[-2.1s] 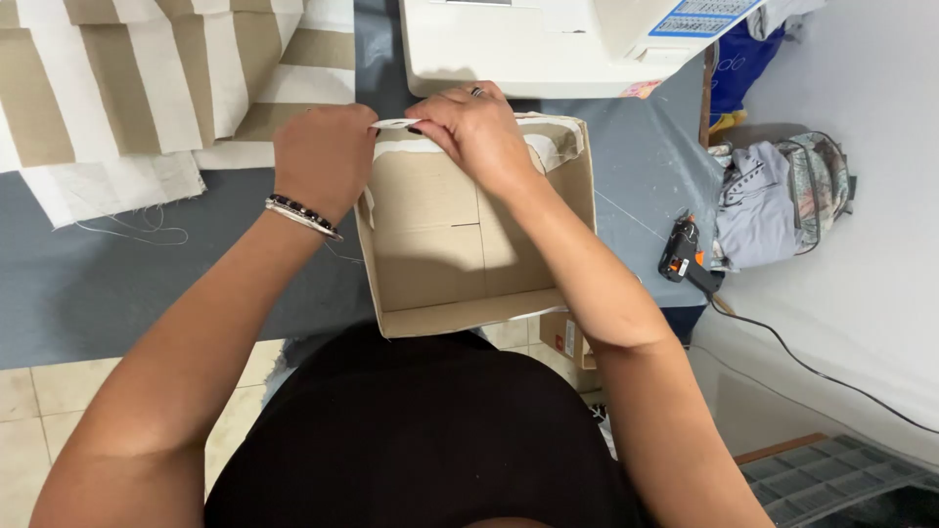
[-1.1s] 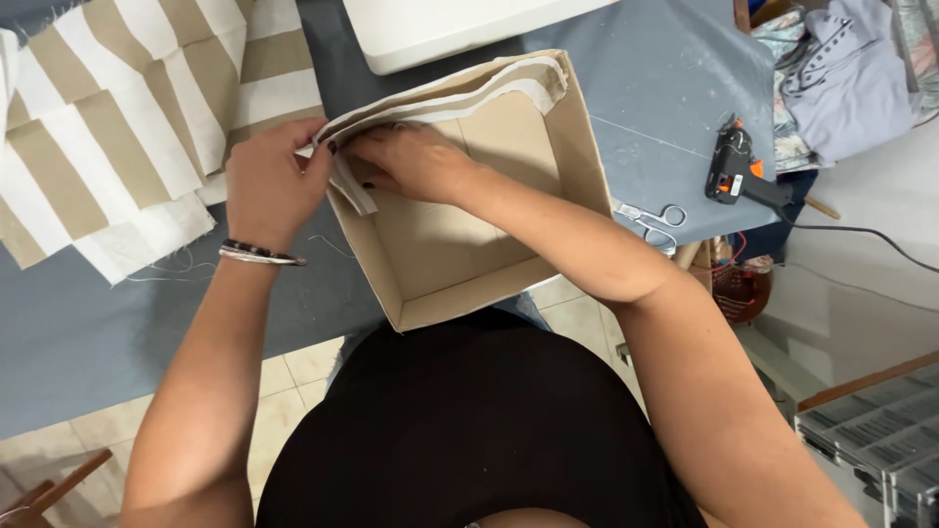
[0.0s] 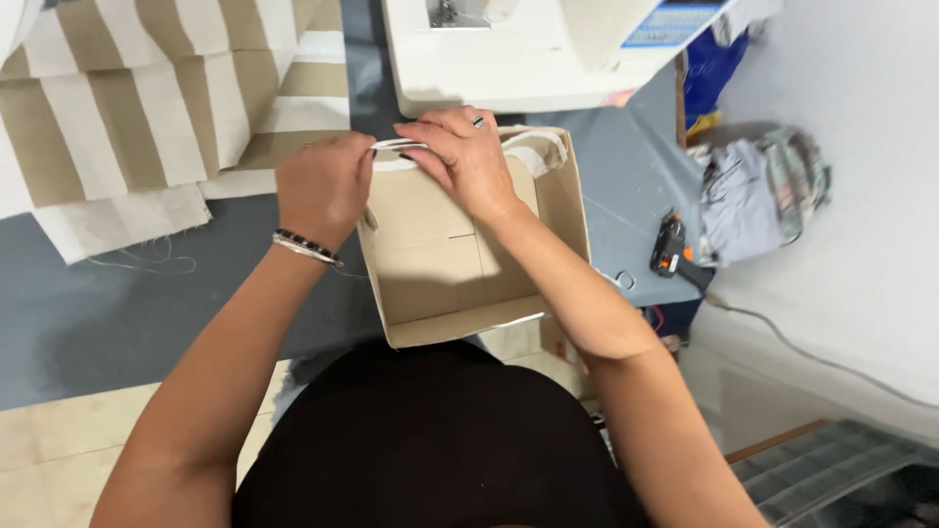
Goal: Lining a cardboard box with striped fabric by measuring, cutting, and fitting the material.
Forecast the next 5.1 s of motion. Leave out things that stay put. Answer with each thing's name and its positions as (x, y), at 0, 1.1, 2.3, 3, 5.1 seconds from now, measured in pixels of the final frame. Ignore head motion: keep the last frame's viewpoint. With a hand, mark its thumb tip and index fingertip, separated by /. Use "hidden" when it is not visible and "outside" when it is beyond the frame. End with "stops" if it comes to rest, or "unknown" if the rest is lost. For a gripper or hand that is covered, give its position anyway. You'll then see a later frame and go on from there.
open cardboard box: (472, 238) (456, 242) (454, 238) (436, 239) (436, 239)
short striped fabric strip: (440, 153) (431, 150) (435, 169) (251, 324) (31, 335)
large striped fabric piece: (154, 117) (154, 117) (154, 117) (154, 117) (213, 52)
left hand: (368, 152)/(366, 149) (361, 155)/(365, 157) (151, 295)/(129, 264) outside (140, 221)/(127, 193)
right hand: (407, 153)/(400, 134) (456, 144)/(452, 132) (464, 168)/(450, 160) (198, 233)/(186, 217) unknown

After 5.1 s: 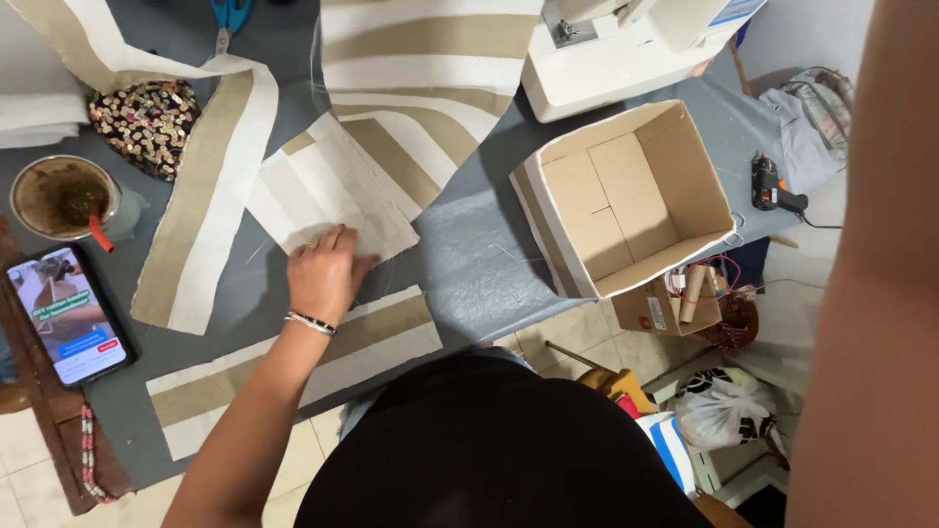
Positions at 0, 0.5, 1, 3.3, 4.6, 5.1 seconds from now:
short striped fabric strip: (286, 374) (286, 374) (286, 374) (336, 345) (369, 150) (321, 188)
large striped fabric piece: (403, 110) (442, 139) (362, 243) hidden hidden (468, 343)
left hand: (368, 255)/(357, 235) (321, 264)/(349, 241) (254, 391)/(284, 346) unknown

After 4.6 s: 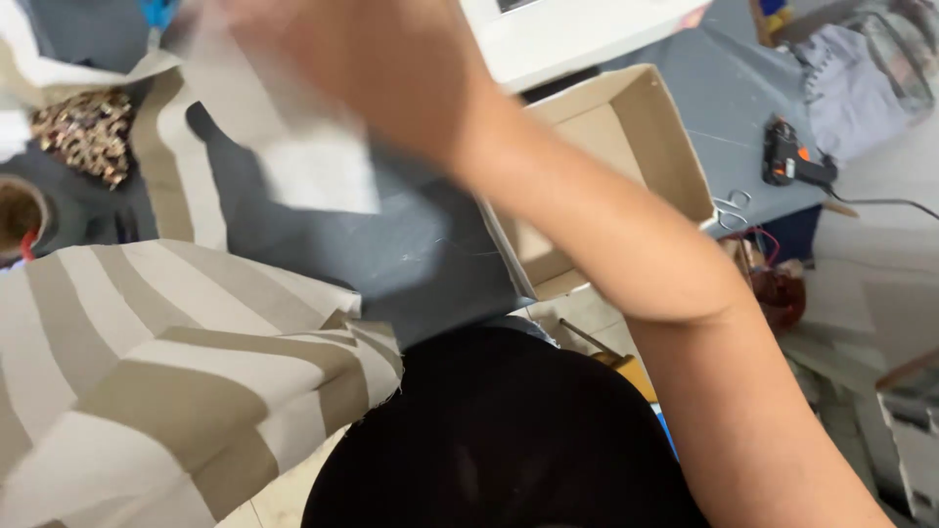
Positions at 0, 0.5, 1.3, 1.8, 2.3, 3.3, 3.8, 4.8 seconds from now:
open cardboard box: (602, 169) (602, 169) (602, 169) (602, 169) (602, 169) (602, 169) (602, 169) (566, 196)
short striped fabric strip: (301, 139) (259, 181) (259, 181) (259, 181) (259, 181) hidden hidden hidden
large striped fabric piece: hidden (238, 381) (452, 248) (466, 254) (451, 234) (465, 233) (463, 230) (462, 197)
right hand: (182, 203)/(118, 110) (424, 387)/(371, 346) (610, 115)/(615, 121) (652, 149)/(647, 131) (635, 150)/(612, 113) (606, 220)/(573, 159) (606, 218)/(579, 134) (630, 185)/(634, 142)

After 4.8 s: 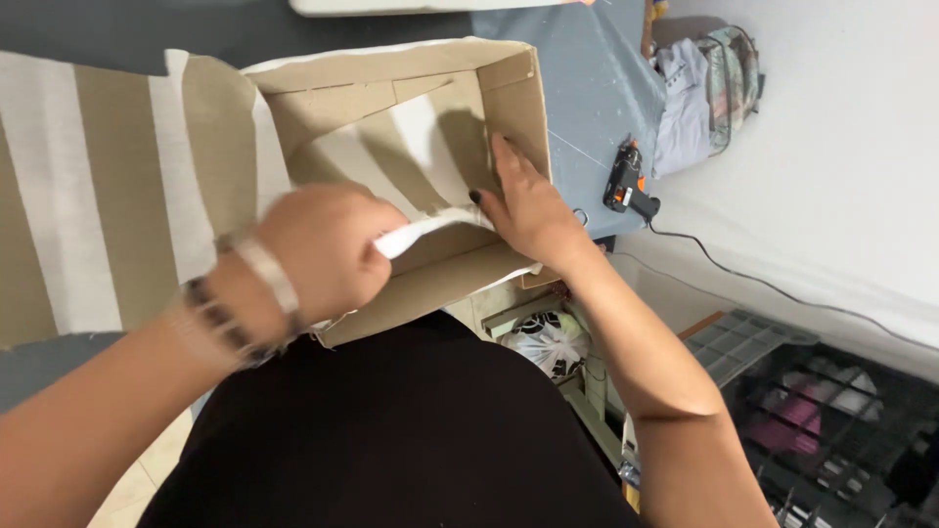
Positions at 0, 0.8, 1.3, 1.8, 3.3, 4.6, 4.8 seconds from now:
open cardboard box: (403, 183) (382, 191) stops
large striped fabric piece: (220, 183) (268, 185) (274, 194) (289, 194) stops
left hand: (376, 252)/(379, 254) (419, 251)/(440, 211) (471, 158)/(486, 127) (486, 190)/(475, 113) (498, 220)/(485, 107) (477, 215)/(480, 115) (470, 188)/(481, 109)
right hand: (482, 191)/(497, 135) (540, 203)/(540, 158) (501, 208)/(517, 153) (544, 242)/(546, 211) (535, 193)/(551, 160) (540, 248)/(544, 251) (521, 231)/(539, 236)

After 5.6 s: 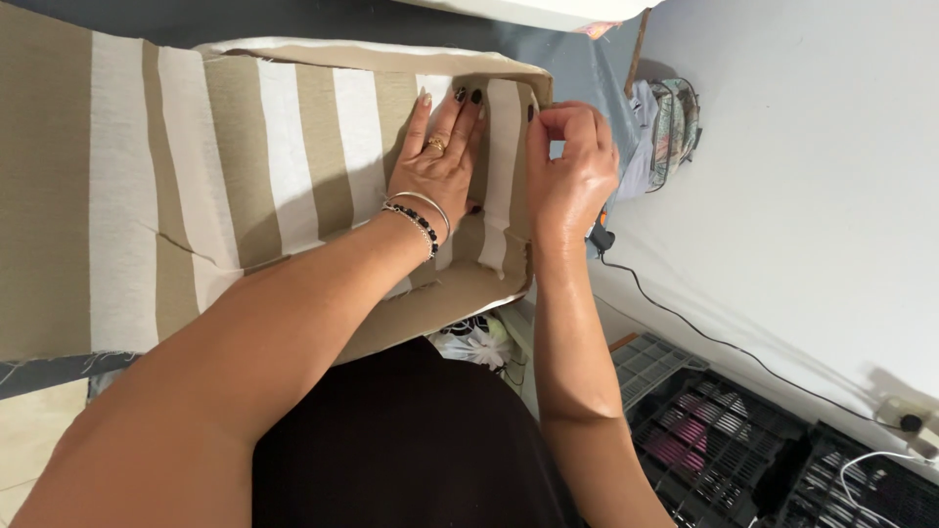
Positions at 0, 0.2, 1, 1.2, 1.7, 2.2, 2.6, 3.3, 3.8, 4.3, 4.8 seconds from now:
open cardboard box: (374, 198) (374, 198) (374, 198) (361, 193) (358, 201) (372, 193) (368, 192) (371, 190) (387, 204) (406, 202) (379, 214)
large striped fabric piece: (249, 176) (254, 179) (251, 177) (258, 189) (416, 260) (442, 247) (440, 239) (468, 262) (545, 266) (568, 267) (549, 242)
left hand: (463, 184)/(477, 119) (465, 185)/(481, 116) (474, 224)/(485, 109) (497, 139)/(514, 136) (582, 115)/(564, 146) (544, 88)/(536, 119) (537, 106)/(527, 110) (587, 129)/(594, 148) (569, 237)/(564, 233) (560, 228)/(554, 230) (568, 129)/(552, 132)
right hand: (550, 130)/(546, 130) (533, 119)/(543, 129) (522, 221)/(550, 210) (521, 263)/(542, 253) (529, 271)/(539, 270) (550, 272)/(556, 284) (556, 275)/(554, 282) (548, 272)/(558, 263) (561, 277)/(555, 281) (552, 276)/(552, 269) (549, 277)/(550, 277)

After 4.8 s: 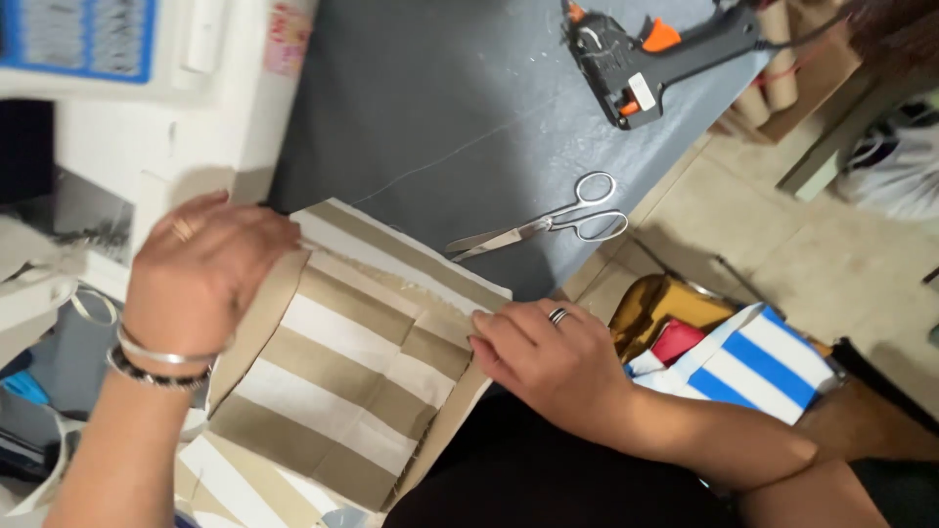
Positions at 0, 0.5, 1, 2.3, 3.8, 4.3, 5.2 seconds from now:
open cardboard box: (352, 367) (390, 322) (408, 308) (407, 320) (370, 366) (341, 399) (383, 353)
large striped fabric piece: (330, 389) (317, 418) (321, 411) (320, 415) (297, 486) outside (327, 438)
left hand: (284, 239)/(298, 240) (298, 207)/(282, 195) (301, 177)/(299, 186) (269, 210)/(287, 217) (299, 292)/(302, 297) (241, 392)/(239, 409) (332, 240)/(331, 255)
right hand: (473, 330)/(483, 323) (464, 334)/(467, 331) (470, 341)/(479, 343) (467, 340)/(453, 324) (446, 422)/(470, 432) outside (473, 385)/(489, 375)

